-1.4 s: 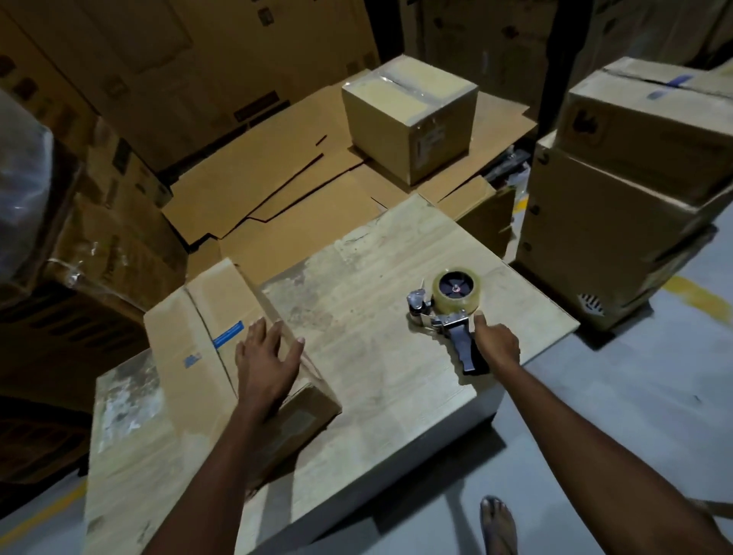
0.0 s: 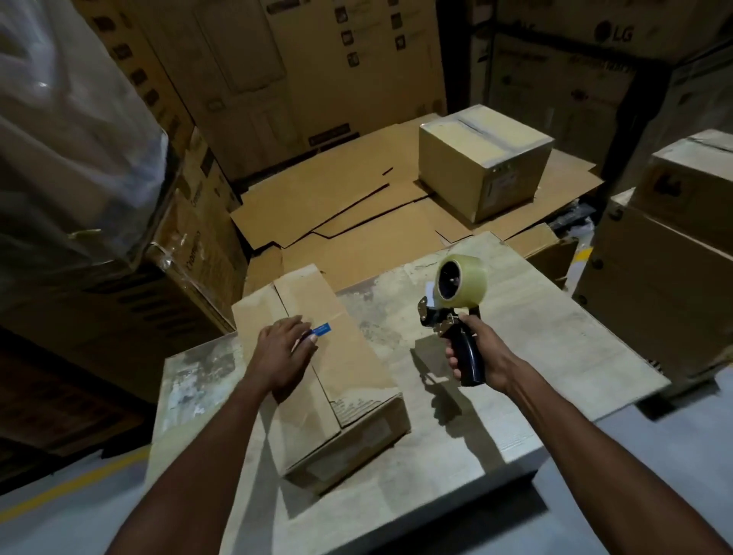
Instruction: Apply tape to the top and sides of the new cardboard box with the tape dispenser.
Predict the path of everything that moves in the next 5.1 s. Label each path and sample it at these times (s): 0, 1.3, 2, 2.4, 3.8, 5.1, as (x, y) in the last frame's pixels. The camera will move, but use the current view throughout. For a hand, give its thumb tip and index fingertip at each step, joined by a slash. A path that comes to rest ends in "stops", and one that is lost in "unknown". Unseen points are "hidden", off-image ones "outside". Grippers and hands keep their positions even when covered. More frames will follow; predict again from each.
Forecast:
long cardboard box with blue label: (321, 372) (366, 384) (353, 384) stops
tape dispenser with clear tape roll: (455, 312) (353, 292) (310, 274) (295, 254) (292, 246) (294, 283)
left hand: (310, 335)/(309, 324) (284, 357)/(253, 356) (268, 347)/(268, 339) (238, 285)/(274, 310) (252, 291)/(266, 289) (273, 322)/(277, 320)
right hand: (459, 317)/(443, 342) (365, 290)/(367, 336) (327, 269)/(324, 312) (305, 244)/(309, 291) (307, 236)/(313, 281) (308, 274)/(321, 317)

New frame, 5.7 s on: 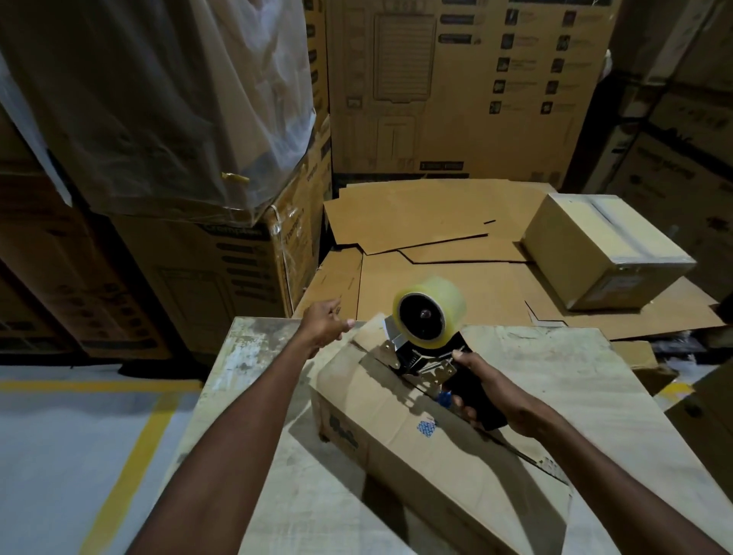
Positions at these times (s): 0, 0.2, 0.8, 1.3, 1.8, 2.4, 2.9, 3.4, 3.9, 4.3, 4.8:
long cardboard box with blue label: (441, 441) (441, 441) (441, 441) (441, 441) (435, 448) (440, 452) (443, 450) (446, 447) (440, 447) (444, 448) (462, 457)
tape dispenser with clear tape roll: (435, 352) (423, 356) (410, 357) (409, 359) (413, 366) (436, 379) (460, 400) (509, 425) (548, 446) (613, 482) (661, 510)
left hand: (353, 323)/(333, 298) (356, 325)/(336, 295) (350, 332)/(338, 309) (341, 339)/(342, 328) (354, 365)/(359, 339) (354, 363)/(360, 340) (372, 377)/(376, 349) (371, 378)/(375, 351) (417, 404)/(419, 374) (418, 405)/(417, 375) (477, 452)/(459, 411)
right hand: (451, 349)/(456, 401) (441, 355)/(445, 401) (425, 354)/(435, 394) (424, 356)/(432, 396) (428, 361)/(436, 407) (450, 367)/(461, 414) (469, 388)/(476, 435) (516, 409)/(533, 462) (545, 430)/(551, 481) (608, 462)/(620, 521) (640, 484)/(632, 538)

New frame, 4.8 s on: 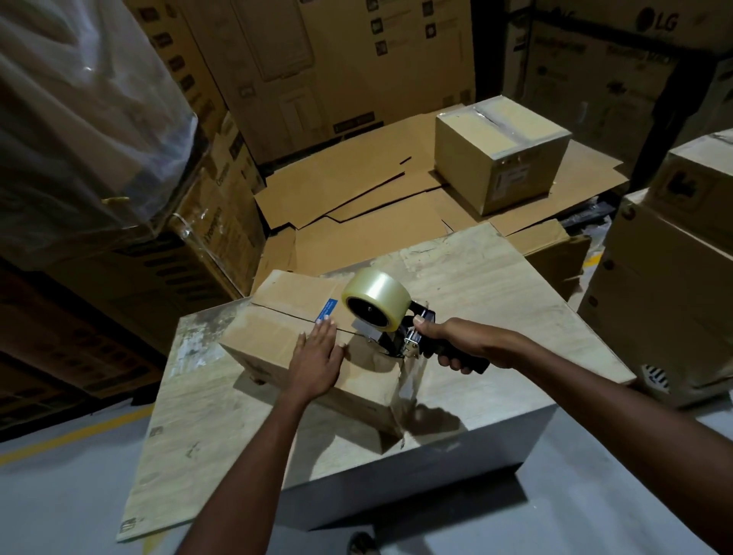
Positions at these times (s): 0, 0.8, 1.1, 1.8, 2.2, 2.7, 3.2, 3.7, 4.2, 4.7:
long cardboard box with blue label: (318, 349) (311, 322) (318, 321) (330, 313) (332, 314) (338, 319) (309, 329) (283, 336) stops
tape dispenser with clear tape roll: (401, 325) (405, 313) (419, 331) (408, 339) (428, 335) (469, 325) (468, 321) (476, 324) stops
left hand: (339, 344)/(332, 321) (316, 319)/(315, 302) (314, 318)/(314, 302) (347, 316)/(314, 299) (345, 313)/(312, 296) (370, 349)/(339, 306) (329, 380)/(316, 322) (305, 396)/(300, 339) (303, 385)/(301, 346) (305, 371)/(301, 346)
right hand: (414, 317)/(427, 357) (419, 301)/(441, 340) (442, 322)/(460, 359) (436, 328)/(431, 372) (454, 330)/(435, 368) (491, 329)/(456, 341) (463, 333)/(463, 337) (333, 373)/(314, 339) (322, 357)/(316, 340) (333, 368)/(317, 339)

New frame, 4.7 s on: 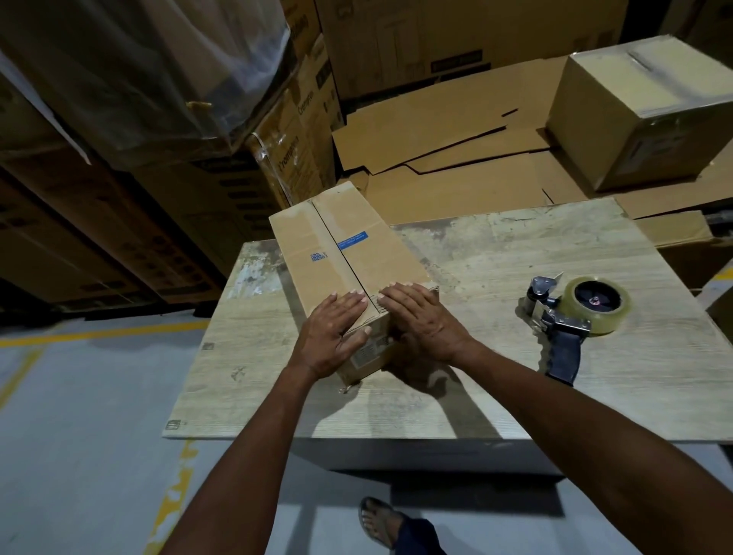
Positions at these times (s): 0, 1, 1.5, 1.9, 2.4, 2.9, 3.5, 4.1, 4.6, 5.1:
left hand: (366, 325)/(365, 297) (348, 292)/(354, 271) (346, 300)/(355, 282) (327, 251)/(334, 238) (336, 237)/(332, 224) (330, 233)/(328, 217) (322, 220)/(319, 203) (314, 195)/(313, 195) (310, 191)/(312, 205) (313, 193)/(309, 210)
right hand: (395, 329)/(384, 293) (381, 276)/(395, 248) (374, 276)/(389, 252) (358, 269)/(361, 243) (353, 286)/(349, 270) (341, 260)/(339, 238) (330, 235)/(331, 223) (327, 246)/(330, 224) (325, 231)/(330, 221) (319, 231)/(321, 211)

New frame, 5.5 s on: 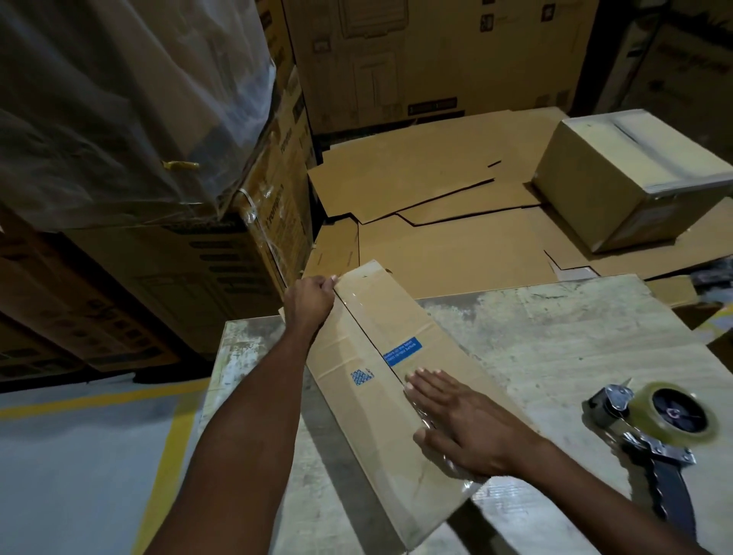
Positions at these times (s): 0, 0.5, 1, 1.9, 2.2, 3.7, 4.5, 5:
long cardboard box with blue label: (399, 395) (394, 391) (404, 386) (423, 373) (426, 371) (455, 385) (461, 398) (461, 398)
tape dispenser with clear tape roll: (655, 437) (655, 437) (655, 437) (655, 437) (646, 437) (689, 406) (577, 391) (508, 366)
left hand: (329, 276)/(324, 292) (385, 368)/(369, 343) (431, 451)/(404, 425) (515, 460)/(466, 418) (567, 465)/(492, 412) (575, 485)/(538, 429) (450, 483)/(463, 493) (435, 462)/(449, 488)
right hand: (417, 428)/(405, 380) (475, 394)/(482, 360) (536, 428)/(566, 474) outside/(706, 504) (697, 469)/(649, 483) outside/(731, 499) (667, 440)/(638, 525) (589, 424)/(548, 491)

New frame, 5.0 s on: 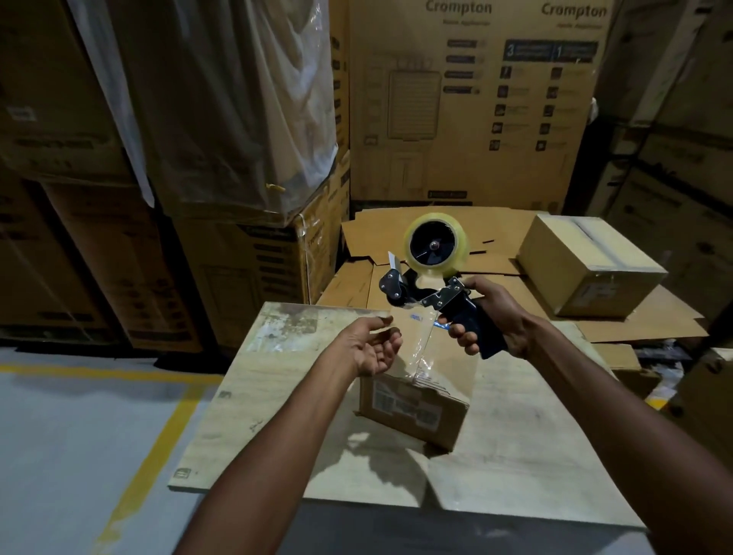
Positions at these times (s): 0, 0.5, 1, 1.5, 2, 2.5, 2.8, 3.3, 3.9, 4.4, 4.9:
long cardboard box with blue label: (421, 364) (421, 364) (421, 364) (421, 364) (421, 364) (427, 360) (426, 358) (429, 356) (430, 352) (431, 351) (432, 344)
tape dispenser with clear tape roll: (438, 284) (416, 314) (421, 348) (422, 358) (423, 359) (419, 360) (447, 364) (470, 377) (469, 383) (535, 415) (528, 418)
left hand: (394, 324)/(399, 336) (355, 337)/(364, 338) (354, 353)/(351, 364) (359, 356)/(354, 371) (348, 366)/(351, 363) (357, 397)/(372, 356) (366, 392)/(371, 357) (382, 403)/(390, 363) (403, 371)/(397, 363) (425, 382)/(396, 367) (445, 384)/(403, 374)
right hand: (456, 283)/(441, 324) (433, 311)/(426, 354) (441, 340)/(446, 379) (440, 354)/(448, 379) (438, 355)/(448, 389) (437, 353)/(449, 394) (469, 355)/(477, 398) (495, 374)/(501, 413) (491, 379)/(498, 418) (569, 417)/(567, 458) (554, 421)/(552, 462)

